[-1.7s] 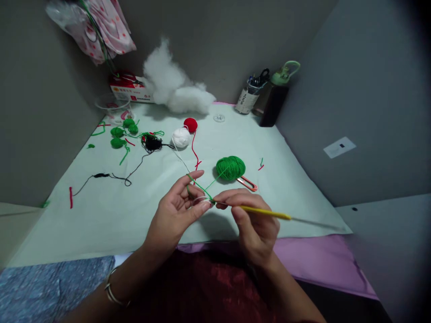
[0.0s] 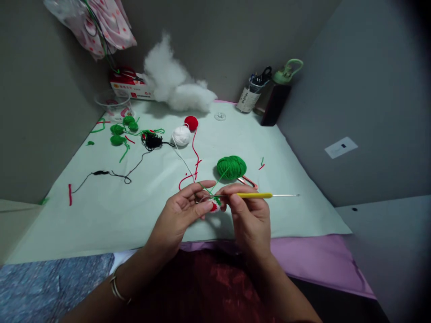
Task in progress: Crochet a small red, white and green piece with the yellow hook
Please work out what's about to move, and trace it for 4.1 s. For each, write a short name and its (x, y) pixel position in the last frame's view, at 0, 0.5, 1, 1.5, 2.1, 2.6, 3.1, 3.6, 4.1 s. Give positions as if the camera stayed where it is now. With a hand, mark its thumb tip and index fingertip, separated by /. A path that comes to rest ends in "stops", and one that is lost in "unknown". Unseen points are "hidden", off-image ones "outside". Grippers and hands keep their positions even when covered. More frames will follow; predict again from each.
yellow crochet hook: (255, 196) (267, 212) (261, 227) (265, 196) (270, 223) (238, 237) (255, 192) (269, 230) (261, 238)
right hand: (229, 194)/(224, 192) (234, 207)/(224, 204) (229, 212)/(219, 208) (241, 198)/(232, 200) (233, 210)/(223, 203) (221, 207)/(213, 199) (234, 192)/(227, 193) (230, 214)/(221, 209) (225, 217)/(214, 212)

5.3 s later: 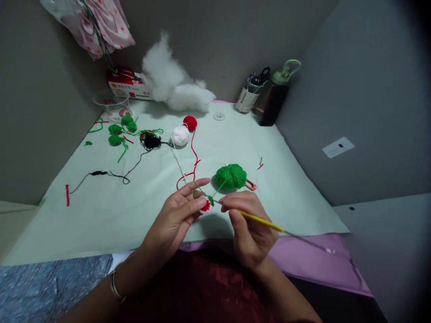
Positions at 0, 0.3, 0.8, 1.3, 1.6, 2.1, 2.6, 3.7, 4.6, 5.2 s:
yellow crochet hook: (263, 222) (262, 200) (250, 196) (242, 194) (243, 201) (265, 204) (248, 197) (254, 196) (256, 200) (256, 227)
small red, white and green crochet piece: (205, 205) (205, 203) (220, 205) (219, 209) (213, 207) (200, 204) (216, 206) (207, 205) (206, 206) (210, 208)
left hand: (211, 199)/(211, 180) (212, 198)/(208, 177) (213, 198)/(216, 183) (203, 200)/(206, 176) (212, 198)/(207, 174) (207, 194)/(211, 179) (215, 203)/(210, 182) (210, 197)/(208, 193) (209, 196)/(207, 198) (214, 200)/(212, 199)
right hand: (228, 209)/(219, 203) (238, 196)/(230, 196) (224, 194)/(222, 191) (222, 195)/(220, 195) (216, 197)/(214, 194) (237, 199)/(231, 195) (226, 195)/(221, 192) (232, 191)/(225, 189) (232, 196)/(224, 194) (223, 209)/(215, 202)

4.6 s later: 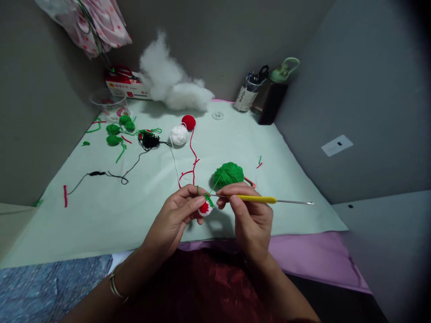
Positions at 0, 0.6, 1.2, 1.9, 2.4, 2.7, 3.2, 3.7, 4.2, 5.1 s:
yellow crochet hook: (257, 199) (256, 226) (255, 214) (256, 201) (256, 192) (265, 215) (264, 224) (246, 233) (222, 239) (253, 193)
small red, white and green crochet piece: (205, 205) (210, 208) (214, 204) (205, 200) (204, 201) (203, 200) (202, 199) (205, 203) (201, 201) (208, 201)
left hand: (209, 196)/(207, 197) (213, 200)/(212, 199) (214, 200)/(209, 177) (209, 197)/(209, 179) (209, 197)/(210, 183) (206, 199)/(208, 184) (205, 197)/(207, 183) (208, 197)/(211, 181) (211, 197)/(210, 180) (215, 199)/(210, 177)
right hand: (232, 196)/(224, 194) (223, 209)/(215, 202) (225, 203)/(218, 198) (230, 198)/(225, 195) (236, 195)/(226, 197) (231, 208)/(220, 205) (227, 214)/(215, 208) (220, 210)/(209, 202) (213, 209)/(203, 200) (231, 193)/(222, 194)

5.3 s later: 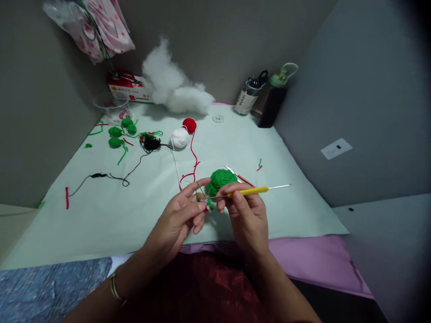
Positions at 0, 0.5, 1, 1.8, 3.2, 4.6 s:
yellow crochet hook: (252, 191) (249, 195) (253, 191) (250, 204) (134, 167) (224, 188)
small red, white and green crochet piece: (207, 205) (212, 205) (209, 205) (212, 207) (104, 175) (201, 189)
large green yarn ball: (222, 180) (222, 180) (222, 180) (222, 180) (212, 177) (193, 174)
left hand: (212, 201)/(211, 181) (218, 205)/(214, 183) (212, 200)/(210, 182) (214, 202)/(212, 183) (102, 172)/(88, 163) (205, 182)/(201, 186)
right hand: (233, 191)/(225, 192) (229, 195)/(221, 196) (236, 193)/(227, 196) (228, 200)/(220, 198) (225, 188)/(223, 163) (199, 185)/(192, 181)

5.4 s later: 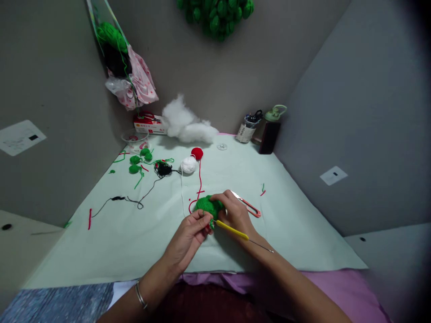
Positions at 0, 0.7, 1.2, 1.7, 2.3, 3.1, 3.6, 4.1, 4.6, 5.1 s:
yellow crochet hook: (233, 231) (215, 219) (209, 219) (245, 231) (245, 223) (252, 213) (241, 275) (258, 220) (248, 249) (251, 225)
small red, white and green crochet piece: (211, 224) (195, 216) (186, 212) (208, 220) (213, 223) (212, 226) (206, 225) (208, 222) (213, 228) (215, 227)
large green yarn ball: (209, 207) (214, 215) (215, 147) stops
loose coil of green yarn: hidden hidden (225, 183) (220, 202) stops
left hand: (212, 216)/(208, 217) (197, 206)/(191, 210) (187, 202)/(183, 203) (207, 208)/(206, 211) (214, 222)/(210, 201) (211, 219)/(212, 205) (211, 220)/(205, 201) (210, 217)/(210, 201) (214, 218)/(215, 206) (217, 222)/(216, 204)
right hand: (224, 213)/(209, 202) (219, 224)/(210, 200) (220, 190)/(214, 180) (223, 226)/(212, 221) (220, 220)/(216, 217) (233, 213)/(227, 217) (214, 240)/(204, 229) (237, 218)/(229, 220) (222, 230)/(213, 221) (226, 220)/(220, 220)

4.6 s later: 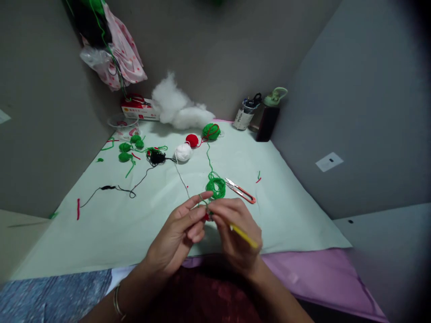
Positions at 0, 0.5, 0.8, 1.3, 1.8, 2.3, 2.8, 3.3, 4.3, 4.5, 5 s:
yellow crochet hook: (244, 235) (247, 211) (245, 196) (248, 196) (261, 225) (247, 208) (251, 201) (266, 237) (250, 189) (255, 194) (258, 209)
small red, white and green crochet piece: (208, 215) (210, 214) (205, 220) (211, 211) (206, 210) (210, 212) (206, 207) (221, 233) (209, 205) stops
left hand: (209, 205)/(210, 193) (212, 209)/(211, 190) (209, 212)/(216, 196) (210, 206)/(213, 195) (209, 207)/(209, 193) (212, 207)/(211, 193) (210, 202)/(210, 193) (219, 231)/(217, 227) (209, 198)/(210, 187) (208, 199)/(208, 188) (207, 201)/(207, 188)
right hand: (218, 217)/(208, 208) (222, 207)/(215, 207) (231, 197)/(224, 202) (232, 196)/(224, 200) (227, 216)/(216, 212) (226, 206)/(218, 207) (227, 199)/(219, 200) (232, 234)/(222, 230) (234, 187)/(225, 195) (234, 191)/(224, 198) (229, 205)/(218, 207)

